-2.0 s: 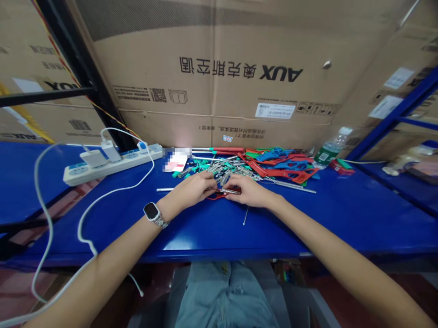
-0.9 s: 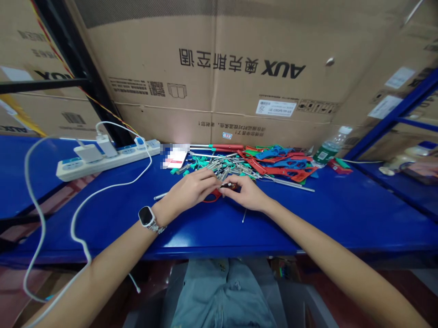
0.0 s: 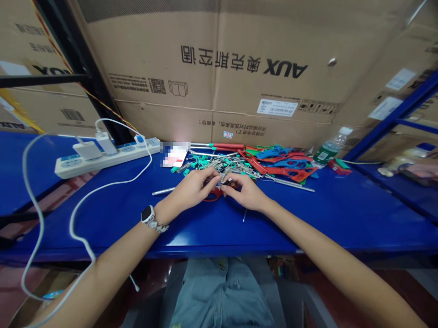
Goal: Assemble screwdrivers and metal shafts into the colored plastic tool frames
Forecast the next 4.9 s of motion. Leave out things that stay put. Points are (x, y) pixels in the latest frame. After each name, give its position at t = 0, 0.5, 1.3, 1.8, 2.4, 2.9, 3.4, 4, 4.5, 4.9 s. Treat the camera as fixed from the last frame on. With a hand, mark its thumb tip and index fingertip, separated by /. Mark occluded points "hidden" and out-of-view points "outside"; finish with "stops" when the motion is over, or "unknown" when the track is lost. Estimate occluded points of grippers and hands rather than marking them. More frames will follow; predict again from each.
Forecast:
thin bent metal wire: (222, 183) (220, 180) (222, 177) (219, 170) (220, 178) (212, 178) (214, 178) (211, 180) (210, 178) (218, 183)
left hand: (220, 178)/(217, 184) (218, 174)/(216, 179) (217, 179)/(216, 181) (206, 172)/(206, 176) (213, 190)/(207, 187) (224, 185)/(218, 180) (225, 183)/(222, 187) (222, 189)/(225, 189) (222, 185)/(224, 189) (222, 179)/(217, 187)
right hand: (220, 187)/(223, 191) (220, 186)/(224, 189) (226, 181)/(225, 179) (232, 176)/(235, 179) (233, 170)/(235, 176) (226, 184)/(219, 183) (223, 185)/(218, 182) (222, 190)/(218, 190) (219, 192)/(218, 192) (219, 188)/(216, 192)

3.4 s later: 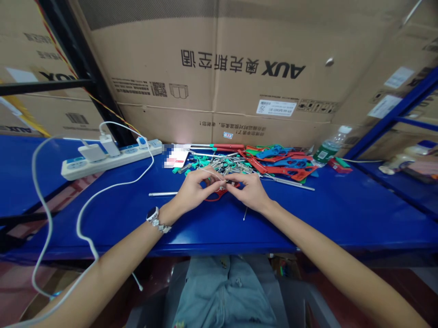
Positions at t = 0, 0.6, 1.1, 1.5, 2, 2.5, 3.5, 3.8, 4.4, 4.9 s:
thin bent metal wire: (215, 178) (211, 179) (210, 177) (219, 183) (218, 187) (218, 188) (208, 184) hidden hidden hidden
left hand: (225, 182)/(222, 186) (223, 188)/(226, 188) (222, 184)/(224, 188) (222, 178)/(218, 186) (220, 176)/(215, 185) (214, 189)/(213, 191) (196, 170)/(197, 170) (219, 190)/(219, 189) (217, 191)/(216, 194) (216, 190)/(214, 194)
right hand: (224, 184)/(218, 181) (223, 189)/(219, 189) (219, 191)/(218, 191) (220, 187)/(217, 192) (225, 186)/(222, 188) (227, 184)/(226, 184) (226, 186)/(225, 188) (224, 191)/(222, 192) (225, 192)/(219, 192) (225, 196)/(221, 193)

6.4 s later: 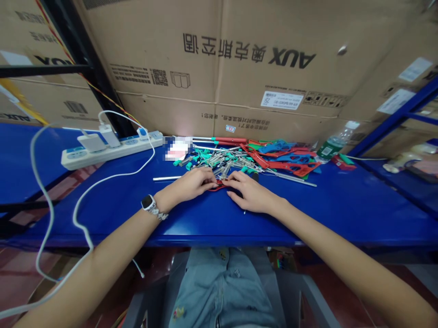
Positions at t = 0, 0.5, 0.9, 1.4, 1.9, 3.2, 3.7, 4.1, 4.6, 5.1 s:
red plastic tool frame: (220, 186) (224, 185) (216, 187) (209, 188) (209, 188) (209, 188) (209, 188) (209, 188) (220, 187) (221, 189)
long metal tube: (177, 178) (177, 178) (177, 178) (184, 178) (178, 178) (181, 177) (178, 178) (176, 178) (191, 178) (192, 175)
left hand: (216, 184)/(215, 188) (218, 185)/(216, 190) (207, 191)/(210, 189) (192, 181)/(197, 179) (195, 180)/(198, 178) (198, 176)/(201, 175) (201, 179)/(203, 178) (199, 179)/(201, 180) (199, 180)/(199, 181) (203, 177)/(202, 179)
right hand: (227, 193)/(219, 188) (234, 189)/(221, 183) (227, 194)/(216, 189) (213, 177)/(213, 177) (202, 174)/(203, 178) (209, 173)/(207, 177) (208, 178)/(203, 175) (219, 176)/(217, 175) (231, 181)/(222, 175) (226, 178)/(224, 176)

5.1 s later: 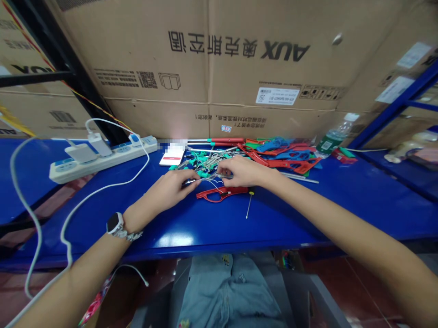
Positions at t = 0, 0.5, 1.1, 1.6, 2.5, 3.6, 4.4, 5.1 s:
thin bent metal wire: (211, 182) (214, 186) (217, 183) (219, 186) (222, 188) (221, 187) (218, 186) (217, 186)
left hand: (200, 182)/(200, 184) (205, 183)/(204, 189) (216, 189)/(216, 178) (220, 190)/(219, 188) (215, 189)/(219, 194) (214, 190)/(218, 192) (210, 185)/(211, 189) (209, 186)/(209, 191)

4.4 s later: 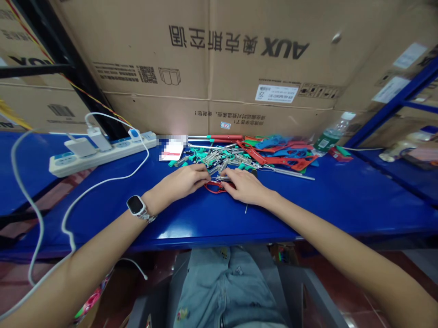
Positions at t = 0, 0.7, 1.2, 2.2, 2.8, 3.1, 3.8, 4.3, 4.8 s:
left hand: (208, 180)/(209, 184) (207, 181)/(207, 186) (212, 181)/(213, 185) (215, 192)/(212, 193) (216, 192)/(212, 193) (208, 181)/(211, 179) (204, 181)/(209, 183) (200, 179)/(204, 184) (210, 179)/(207, 185)
right hand: (222, 184)/(220, 178) (222, 183)/(220, 178) (223, 182)/(220, 178) (228, 171)/(224, 173) (230, 186)/(228, 183) (230, 186)/(229, 183) (218, 181)/(217, 185) stops

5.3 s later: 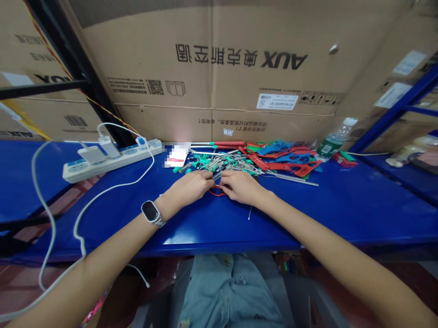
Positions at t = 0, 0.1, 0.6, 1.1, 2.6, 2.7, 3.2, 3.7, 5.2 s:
long metal tube: hidden (162, 195) (175, 187) (175, 187) (175, 187) (175, 187) (175, 187) (175, 187) hidden
left hand: (211, 184)/(209, 191) (210, 186)/(210, 190) (212, 188)/(214, 189) (213, 184)/(211, 190) (213, 198)/(214, 190) (213, 197)/(214, 191) (212, 194)/(213, 190) (226, 197)/(222, 186) (204, 187)/(209, 185)
right hand: (222, 186)/(222, 190) (222, 186)/(222, 191) (221, 186)/(222, 190) (222, 185)/(223, 190) (219, 196)/(217, 187) (220, 194)/(217, 187) (222, 193)/(217, 183) (235, 186)/(229, 184) (237, 187)/(229, 183)

